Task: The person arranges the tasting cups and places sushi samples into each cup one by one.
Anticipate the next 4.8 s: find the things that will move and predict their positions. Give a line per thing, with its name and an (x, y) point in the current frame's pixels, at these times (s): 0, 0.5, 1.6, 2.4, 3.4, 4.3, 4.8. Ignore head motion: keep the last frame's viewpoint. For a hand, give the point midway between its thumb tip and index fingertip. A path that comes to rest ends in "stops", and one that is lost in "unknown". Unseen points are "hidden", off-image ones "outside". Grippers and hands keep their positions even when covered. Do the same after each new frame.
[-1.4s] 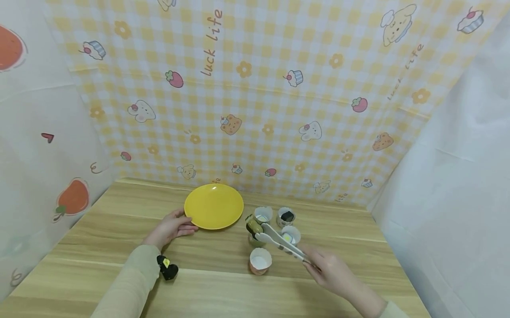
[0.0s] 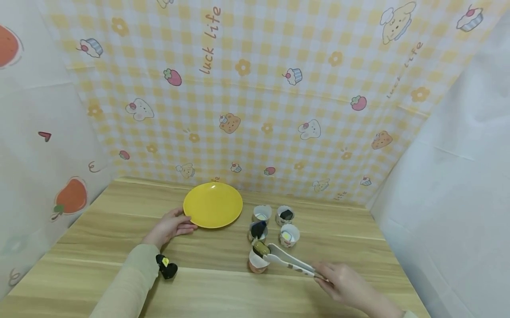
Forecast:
white tongs: (291, 261) (290, 263) (290, 262) (294, 256) (304, 243) (319, 231) (328, 228)
brown-topped sushi piece: (261, 249) (259, 252) (258, 259) stops
right hand: (310, 275) (308, 275) (309, 275) (311, 270) (318, 260) (329, 250) (336, 247)

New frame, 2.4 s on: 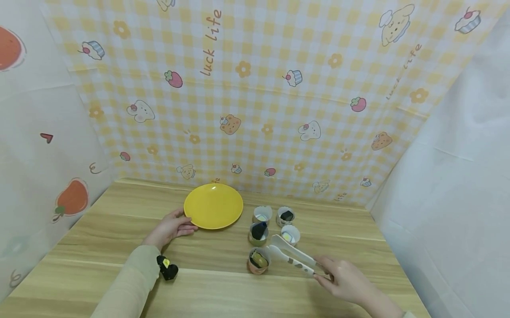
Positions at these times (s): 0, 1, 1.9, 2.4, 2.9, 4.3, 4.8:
white tongs: (294, 256) (305, 243) (320, 232) (329, 229) (331, 230) (333, 234) (333, 234)
right hand: (312, 271) (318, 260) (330, 251) (336, 248) (338, 246) (339, 251) (338, 251)

